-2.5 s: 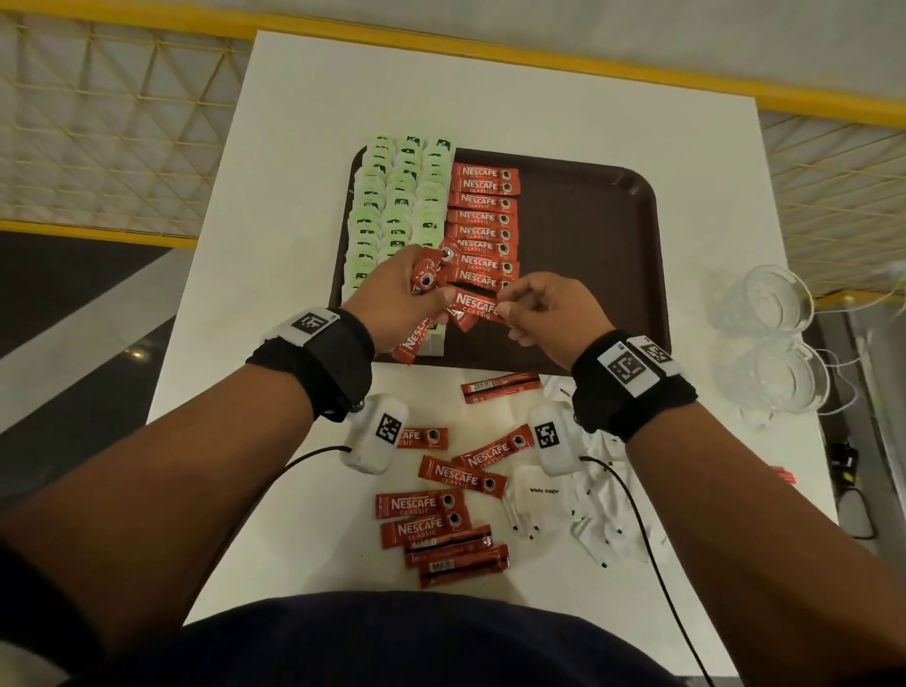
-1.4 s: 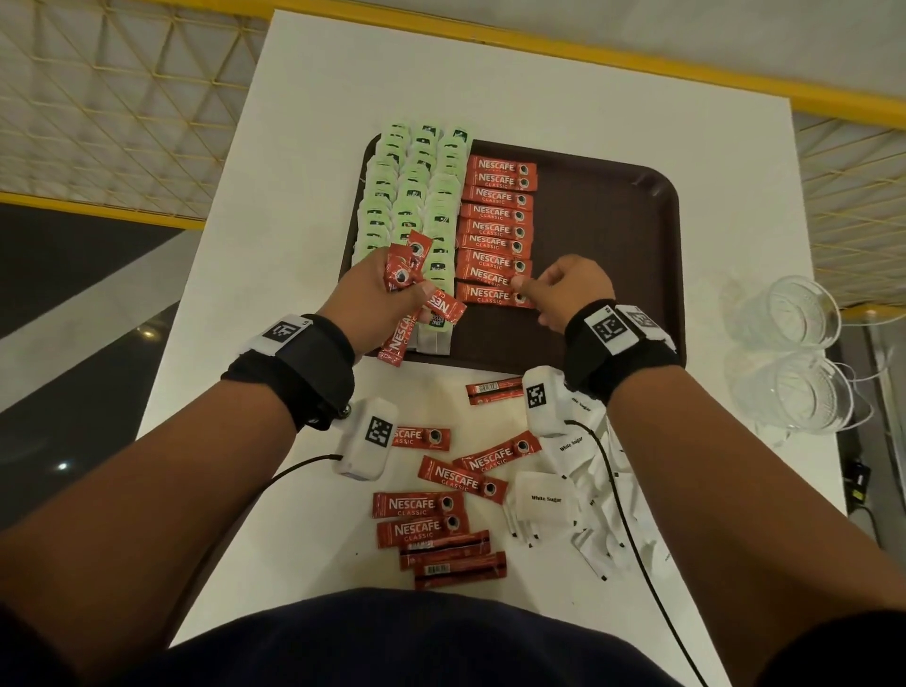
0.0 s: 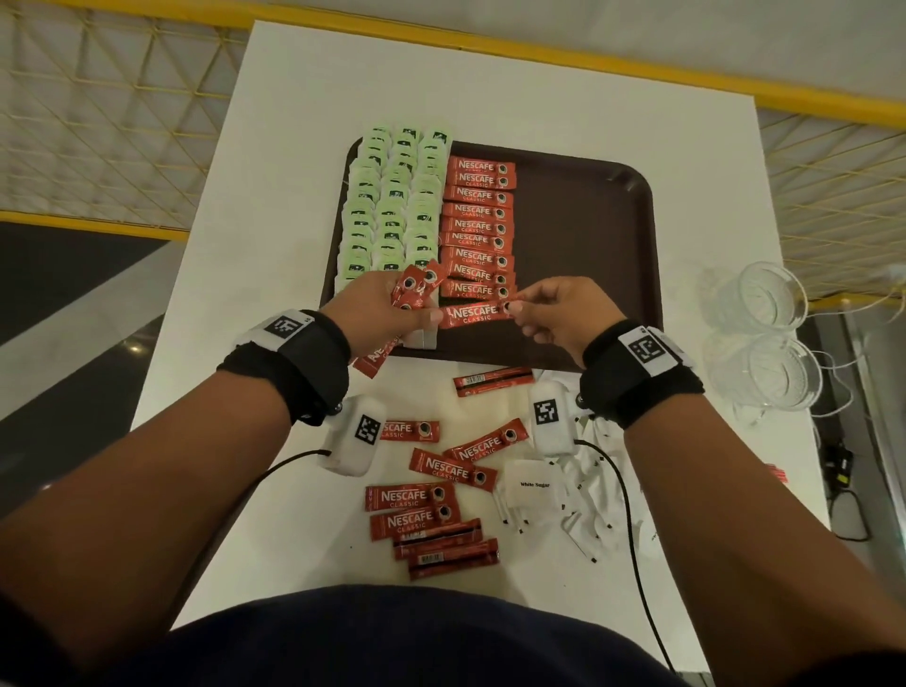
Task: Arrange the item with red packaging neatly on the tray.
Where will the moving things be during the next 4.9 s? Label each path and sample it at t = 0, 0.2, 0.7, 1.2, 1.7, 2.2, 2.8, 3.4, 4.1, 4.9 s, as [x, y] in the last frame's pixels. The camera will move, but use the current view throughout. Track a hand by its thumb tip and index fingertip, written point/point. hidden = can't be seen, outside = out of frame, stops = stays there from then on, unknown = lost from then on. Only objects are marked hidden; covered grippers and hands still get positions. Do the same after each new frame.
red Nescafe sachet: hidden hidden hidden [410, 300] [439, 317] [491, 320] [480, 328] [475, 322] stops
red Nescafe sachet: hidden hidden hidden hidden hidden hidden hidden [418, 354] [481, 339] hidden
bunch of red Nescafe sachets: [412, 288] [391, 296] [381, 292] [388, 255] [411, 284] [403, 284] [393, 294] [414, 357] [427, 294] [475, 341]
left hand: [442, 309]/[435, 307] [425, 296]/[423, 306] [402, 293]/[411, 295] [394, 237]/[415, 263] [446, 295]/[443, 297] [431, 304]/[424, 314] [417, 318]/[417, 320] [435, 349]/[442, 350] [425, 296]/[431, 320] [466, 339]/[460, 331]
right hand: [511, 306]/[510, 306] [516, 320]/[521, 319] [496, 304]/[519, 317] [413, 315]/[423, 318] [449, 286]/[461, 280] [519, 324]/[520, 323] [508, 322]/[525, 339] [473, 303]/[495, 318] [517, 341]/[523, 336] [487, 318]/[488, 318]

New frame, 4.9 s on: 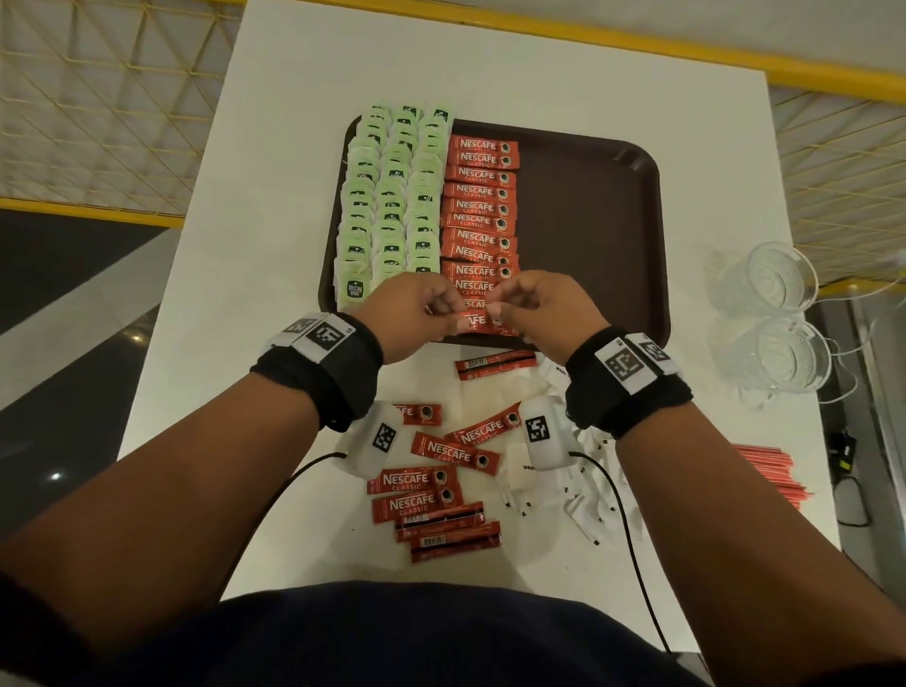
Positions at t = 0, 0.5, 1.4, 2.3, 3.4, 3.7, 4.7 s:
red Nescafe sachet: [495, 364] [495, 364] [495, 364] [489, 355] [506, 298] [492, 247] [505, 328]
red Nescafe sachet: [418, 414] [418, 414] [403, 436] hidden [435, 254] [421, 215] [456, 245]
red Nescafe sachet: [486, 428] [486, 428] [486, 428] [495, 437] [478, 272] [449, 234] [477, 253]
red Nescafe sachet: [454, 452] [454, 452] [454, 452] [493, 422] [442, 313] [438, 274] [456, 265]
left hand: [468, 321]/[462, 313] [424, 290]/[426, 294] [398, 405]/[398, 397] [475, 436]/[477, 408] [461, 271]/[469, 276] [440, 236]/[445, 238] [490, 278]/[486, 262]
right hand: [490, 299]/[491, 299] [502, 314]/[505, 316] [500, 382]/[489, 372] [497, 370]/[499, 360] [498, 312]/[503, 298] [534, 251]/[509, 266] [475, 334]/[511, 330]

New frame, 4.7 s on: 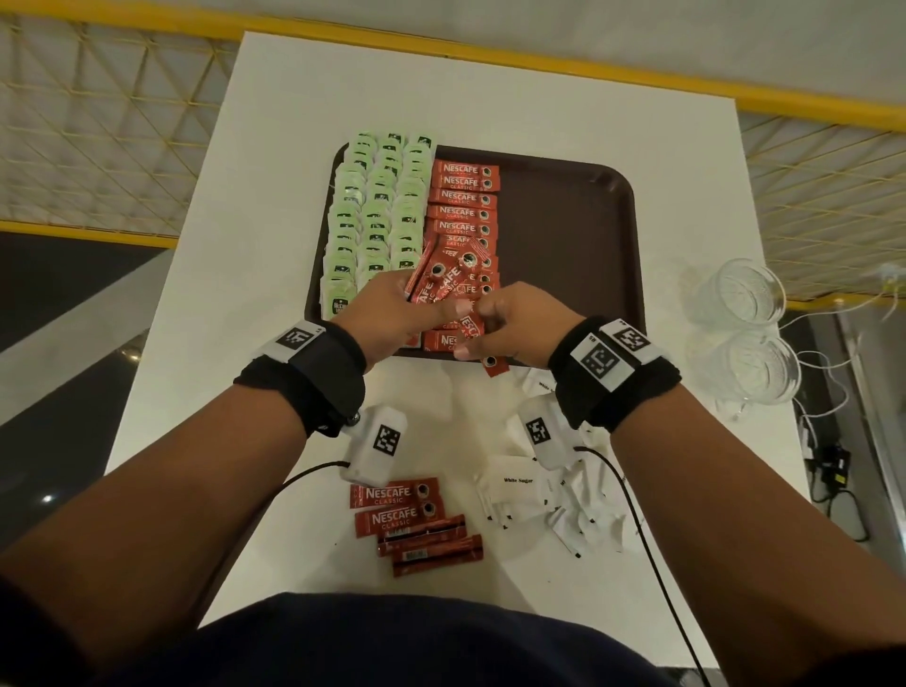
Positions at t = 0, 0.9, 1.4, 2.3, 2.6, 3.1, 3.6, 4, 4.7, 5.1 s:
red Nescafe sachet: [484, 344] [457, 324] stops
red Nescafe sachet: [420, 266] [363, 252] [388, 258] [397, 259] [389, 252] [413, 253] [413, 244] [426, 259] [444, 266] [462, 268]
red Nescafe sachet: [453, 272] [396, 256] [429, 276] [460, 292] [460, 303] stops
red Nescafe sachet: [435, 283] [377, 303] [398, 312] [404, 298] [402, 290] [430, 295] [471, 283] [465, 289] stops
left hand: [466, 296]/[464, 281] [379, 266]/[399, 275] [409, 279]/[423, 286] [425, 265]/[416, 285] [417, 259]/[399, 276] [447, 274]/[424, 286] [402, 257]/[406, 256] [419, 267]/[417, 277] [407, 265]/[415, 252] [383, 280]/[383, 275]
right hand: [453, 349]/[489, 345] [475, 316]/[487, 314] [478, 282]/[496, 288] [488, 289]/[488, 282] [484, 297]/[491, 285] [455, 249]/[451, 259] [500, 280]/[505, 277] [497, 269]/[514, 268] [476, 267]/[479, 261] [488, 265]/[499, 265]

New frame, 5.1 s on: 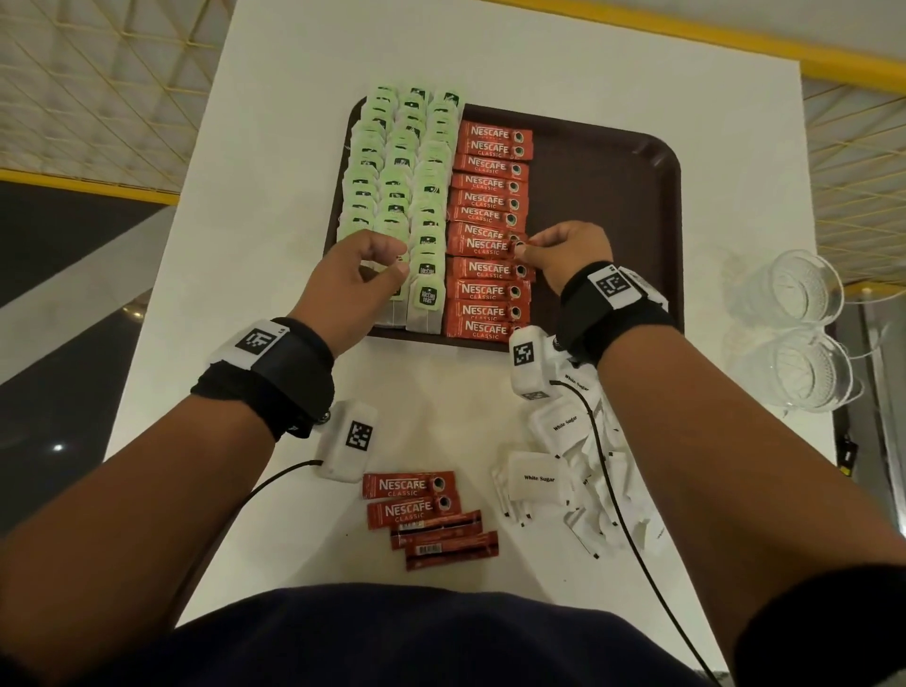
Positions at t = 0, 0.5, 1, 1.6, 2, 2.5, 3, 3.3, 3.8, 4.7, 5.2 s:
red Nescafe sachet: [408, 484] [408, 484] [432, 494] [409, 420] [392, 363] [423, 316] [421, 242] [420, 226] [396, 195] [441, 216] [395, 193]
red Nescafe sachet: [413, 509] [413, 509] [424, 513] [418, 465] [410, 380] [431, 326] [437, 245] [436, 231] [417, 192] [444, 244] [415, 200]
red Nescafe sachet: [436, 528] [436, 528] [432, 535] [424, 494] [389, 458] [413, 378] [445, 256] [439, 249] [430, 186] [462, 207] [471, 187]
red Nescafe sachet: [452, 550] [452, 550] [435, 555] [429, 510] [437, 468] [464, 342] [491, 289] [480, 279] [499, 203] [492, 185] [489, 173]
left hand: [404, 258]/[403, 252] [421, 323]/[423, 325] [414, 528]/[427, 488] [411, 480]/[399, 475] [394, 388]/[410, 390] [449, 345]/[460, 340] [463, 267]/[464, 262] [459, 265]/[453, 242] [428, 205]/[426, 219] [468, 220]/[469, 232] [420, 173]/[427, 193]
right hand: [518, 244]/[529, 244] [505, 281]/[521, 276] [449, 561]/[441, 496] [443, 514]/[447, 490] [428, 481]/[431, 459] [448, 356]/[466, 342] [481, 295]/[485, 288] [506, 273]/[510, 261] [537, 211]/[539, 209] [472, 187]/[479, 200] [508, 189]/[501, 185]

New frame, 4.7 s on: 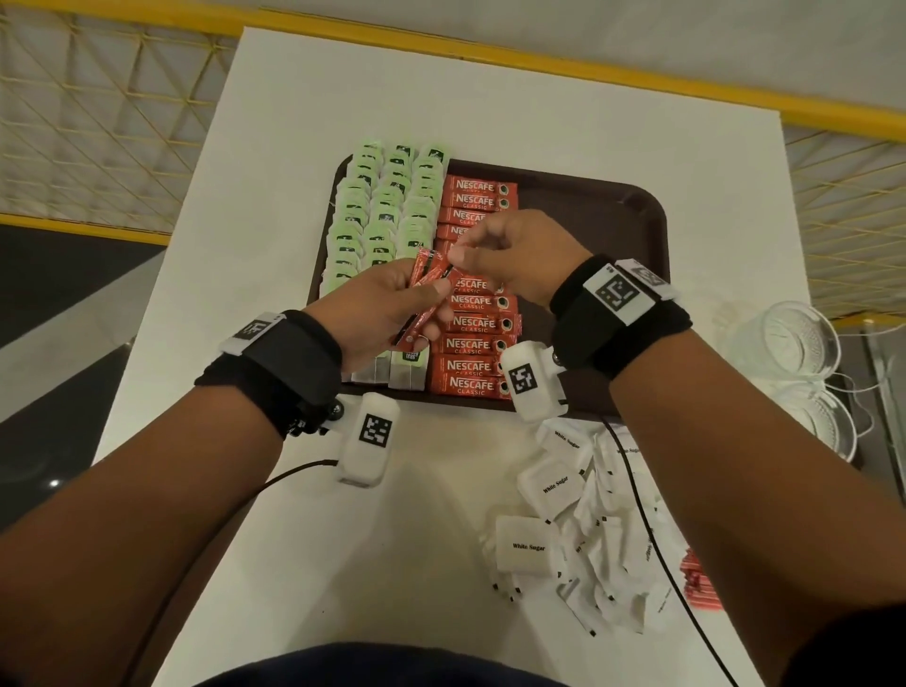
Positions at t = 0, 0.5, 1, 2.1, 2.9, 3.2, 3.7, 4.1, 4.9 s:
red Nescafe sachet: [420, 276] [374, 254] [384, 250] [404, 242] [384, 236] [375, 246] [386, 260] [419, 262] [479, 226]
red Nescafe sachet: [423, 305] [394, 261] [397, 253] [443, 266] [460, 260] [482, 230] [476, 237] [456, 231] hidden
red Nescafe sachet: [437, 272] [446, 254] [462, 269] [466, 259] stops
left hand: [447, 281]/[449, 292] [398, 236]/[406, 254] [429, 258]/[418, 269] [436, 271]/[432, 259] [424, 256]/[422, 257] [399, 241]/[405, 246] [383, 251]/[400, 252] [429, 265]/[433, 238] [388, 260]/[383, 245]
right hand: [451, 248]/[460, 258] [488, 250]/[480, 246] [498, 270]/[502, 255] [468, 238]/[471, 269] [498, 259]/[495, 247] [517, 237]/[518, 234] [505, 236]/[508, 242] [452, 252]/[456, 256] [514, 233]/[513, 238]

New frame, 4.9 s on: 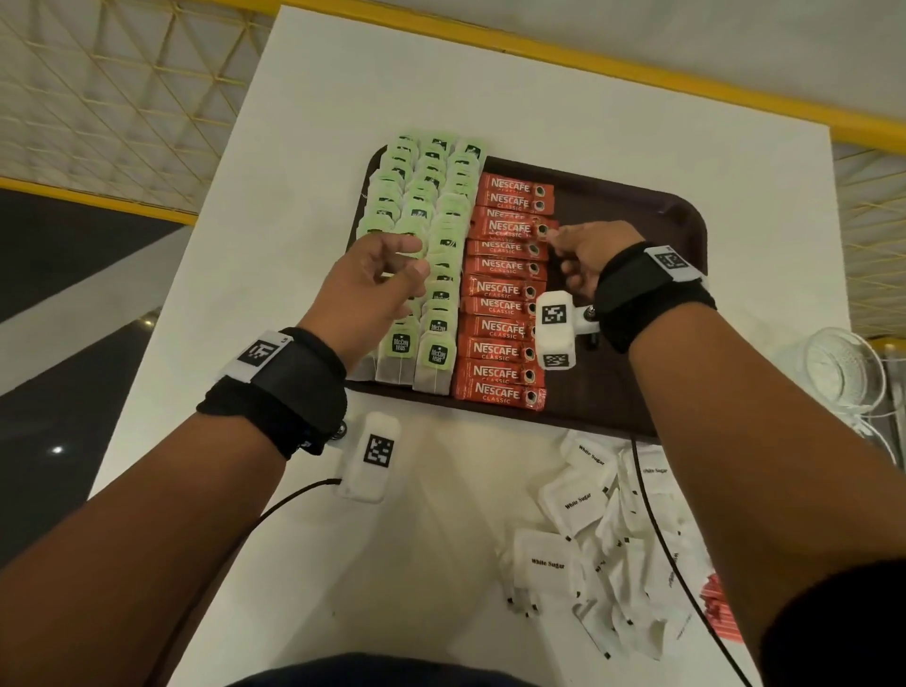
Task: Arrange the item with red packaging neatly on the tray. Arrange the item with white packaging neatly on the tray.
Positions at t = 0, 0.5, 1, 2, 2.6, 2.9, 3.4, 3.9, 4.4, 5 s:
bunch of white sugar packets: hidden hidden [552, 607] [575, 583] [586, 600] [650, 620] [616, 463] [572, 292] [521, 179] [536, 187]
white sugar packet: hidden hidden hidden hidden hidden hidden [625, 419] [599, 259] [586, 197] [575, 188]
left hand: [422, 259]/[418, 242] [432, 292]/[436, 283] [544, 475]/[545, 473] [579, 593]/[538, 521] [591, 605]/[557, 549] [665, 622]/[629, 558] [625, 458]/[611, 396] [567, 281]/[569, 249] [511, 174]/[511, 153] [527, 186]/[525, 159]
right hand: [549, 237]/[547, 242] [574, 243]/[574, 259] [659, 532]/[668, 526] [654, 603]/[650, 553] [653, 588]/[650, 554] [638, 581]/[637, 547] [640, 427]/[634, 417] [610, 270]/[616, 268] [591, 201]/[609, 196] [584, 166]/[590, 193]

